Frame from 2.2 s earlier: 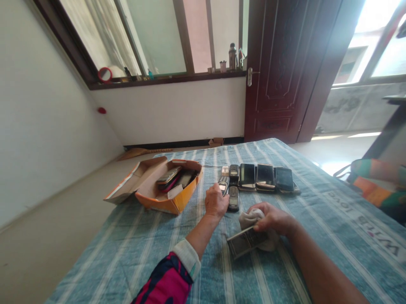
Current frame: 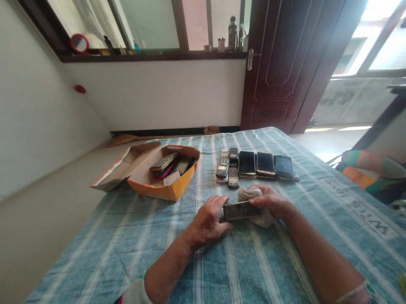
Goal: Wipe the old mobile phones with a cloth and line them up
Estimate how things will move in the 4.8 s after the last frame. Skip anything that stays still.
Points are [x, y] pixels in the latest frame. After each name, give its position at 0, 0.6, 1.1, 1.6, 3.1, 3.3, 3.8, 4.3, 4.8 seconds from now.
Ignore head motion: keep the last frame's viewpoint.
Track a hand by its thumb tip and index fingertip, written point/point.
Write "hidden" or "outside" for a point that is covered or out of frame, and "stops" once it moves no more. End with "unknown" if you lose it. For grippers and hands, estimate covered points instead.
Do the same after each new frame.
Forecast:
white cloth: [256, 205] [253, 190] [231, 192] [240, 202] [244, 201] [246, 199] [251, 193] [257, 195] [245, 198]
black and silver slim keypad phone: [240, 211] [233, 202] [224, 204] [230, 200] [230, 198] [224, 205] [228, 203] [226, 203] [220, 205]
left hand: [228, 226]/[233, 200] [223, 212]/[223, 206] [222, 211]/[221, 194] [215, 211]/[219, 192] [218, 213]/[224, 196] [220, 212]/[223, 198] [222, 213]/[224, 194] stops
right hand: [250, 204]/[247, 196] [248, 183]/[248, 181] [236, 203]/[226, 196] [220, 214]/[213, 214] [224, 216]/[216, 215] [226, 212]/[223, 209] [245, 200]/[233, 195] [238, 203]/[231, 200] [227, 212]/[220, 209]

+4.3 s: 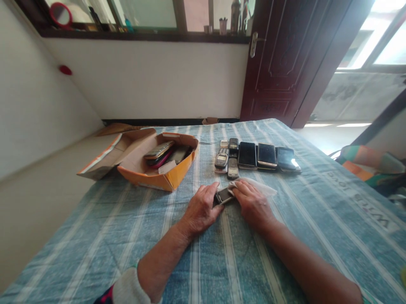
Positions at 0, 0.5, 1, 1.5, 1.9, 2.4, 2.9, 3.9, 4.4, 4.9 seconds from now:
white cloth: [257, 187] [245, 189] [245, 189] [253, 185] [257, 187] [257, 188] [246, 190] [248, 191] [258, 185] [245, 183]
right hand: [237, 194]/[230, 191] [226, 204]/[218, 200] [225, 204]/[218, 201] [230, 195]/[226, 194] [236, 194]/[229, 189] [238, 193]/[229, 188] [225, 205]/[217, 201] [223, 206]/[216, 200] [241, 190]/[230, 184] [247, 184]/[239, 175]

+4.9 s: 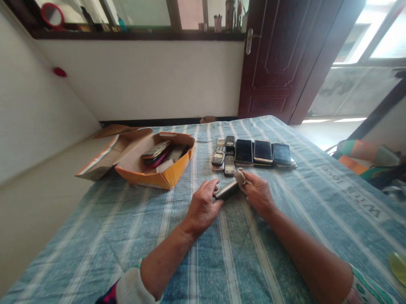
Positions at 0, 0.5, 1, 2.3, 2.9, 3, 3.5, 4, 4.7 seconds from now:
white cloth: [241, 179] [240, 183] [235, 187] [232, 192] [227, 196] [225, 199] [223, 195] [225, 203] [226, 186]
black and silver slim keypad phone: [226, 190] [224, 190] [222, 195] [221, 186] [218, 191] [215, 191] [212, 190] [217, 195] [224, 198]
left hand: [218, 200]/[222, 183] [218, 198]/[218, 193] [218, 202]/[219, 204] [222, 192]/[222, 186] [220, 194]/[221, 190] [218, 194]/[220, 192] [214, 194]/[219, 192] [219, 195]/[222, 195] [225, 198]/[229, 194]
right hand: [242, 181]/[235, 172] [239, 187]/[234, 173] [237, 190]/[230, 178] [236, 190]/[223, 180] [230, 197]/[217, 195] [228, 199]/[216, 200] [226, 198]/[212, 189] [226, 201]/[215, 203] [229, 196]/[217, 193]

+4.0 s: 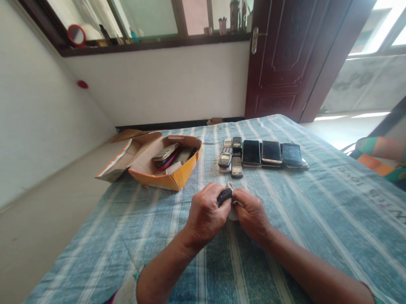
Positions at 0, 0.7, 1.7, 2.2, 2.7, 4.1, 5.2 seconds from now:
white cloth: [233, 204] [234, 187] [234, 184] [240, 194] [233, 195] [238, 190] [219, 198]
black and silver slim keypad phone: [224, 197] [232, 200] [226, 192] [213, 199] [214, 206] [218, 202] [212, 208]
left hand: [226, 196]/[229, 197] [232, 199]/[237, 196] [231, 195]/[231, 189] [213, 199]/[212, 195] [205, 212]/[205, 212] [210, 209]/[210, 206] [212, 217]/[213, 208]
right hand: [234, 203]/[223, 204] [236, 197]/[224, 194] [238, 195]/[225, 185] [232, 202]/[219, 193] [236, 196]/[229, 195] [243, 190]/[233, 186] [219, 206]/[219, 205]

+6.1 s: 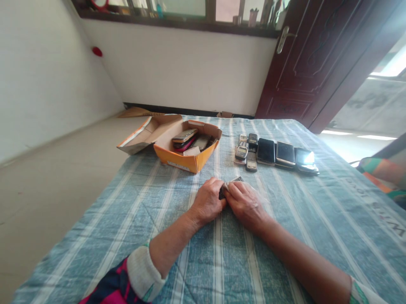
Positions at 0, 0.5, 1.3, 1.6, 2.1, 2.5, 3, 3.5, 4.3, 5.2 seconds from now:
white cloth: [226, 187] [253, 193] [257, 189] [263, 189] [263, 189] [260, 190] [258, 188] [260, 184] [245, 190] [245, 198]
black and silver slim keypad phone: [224, 191] [223, 190] [224, 190] [227, 188] [227, 188] [226, 188] [225, 189] [227, 188] [226, 191] [233, 188]
left hand: [223, 197]/[225, 194] [223, 197]/[225, 193] [226, 197]/[226, 191] [225, 198]/[226, 190] [225, 198]/[226, 190] [225, 198]/[225, 190] [225, 198]/[226, 190] [225, 198]/[226, 190] [228, 198]/[227, 192] [237, 197]/[238, 186]
right hand: [226, 197]/[223, 196] [226, 196]/[224, 200] [230, 191]/[227, 191] [236, 187]/[234, 188] [237, 188]/[234, 188] [233, 194]/[229, 192] [235, 195]/[230, 190] [242, 190]/[234, 185] [246, 192]/[244, 174] [251, 195]/[243, 185]

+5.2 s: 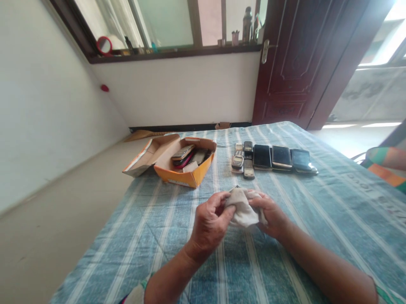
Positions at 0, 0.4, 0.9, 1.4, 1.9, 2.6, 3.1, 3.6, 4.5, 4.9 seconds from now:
white cloth: [242, 209] [239, 207] [236, 201] [232, 213] [227, 204] [231, 204] [236, 201] [244, 206] [235, 201] [231, 189]
left hand: [234, 208]/[234, 197] [227, 204]/[226, 191] [229, 203]/[219, 184] [223, 193]/[226, 195] [217, 187]/[219, 191] [213, 187]/[215, 189] [221, 192]/[213, 176] [245, 218]/[240, 195] [227, 208]/[232, 207] [217, 208]/[227, 205]
right hand: [247, 204]/[240, 196] [245, 203]/[242, 194] [246, 193]/[245, 190] [243, 191]/[239, 200] [243, 196]/[236, 196] [250, 188]/[244, 188] [254, 188]/[246, 183] [256, 186]/[247, 187] [247, 188]/[244, 188] [242, 186]/[241, 175]

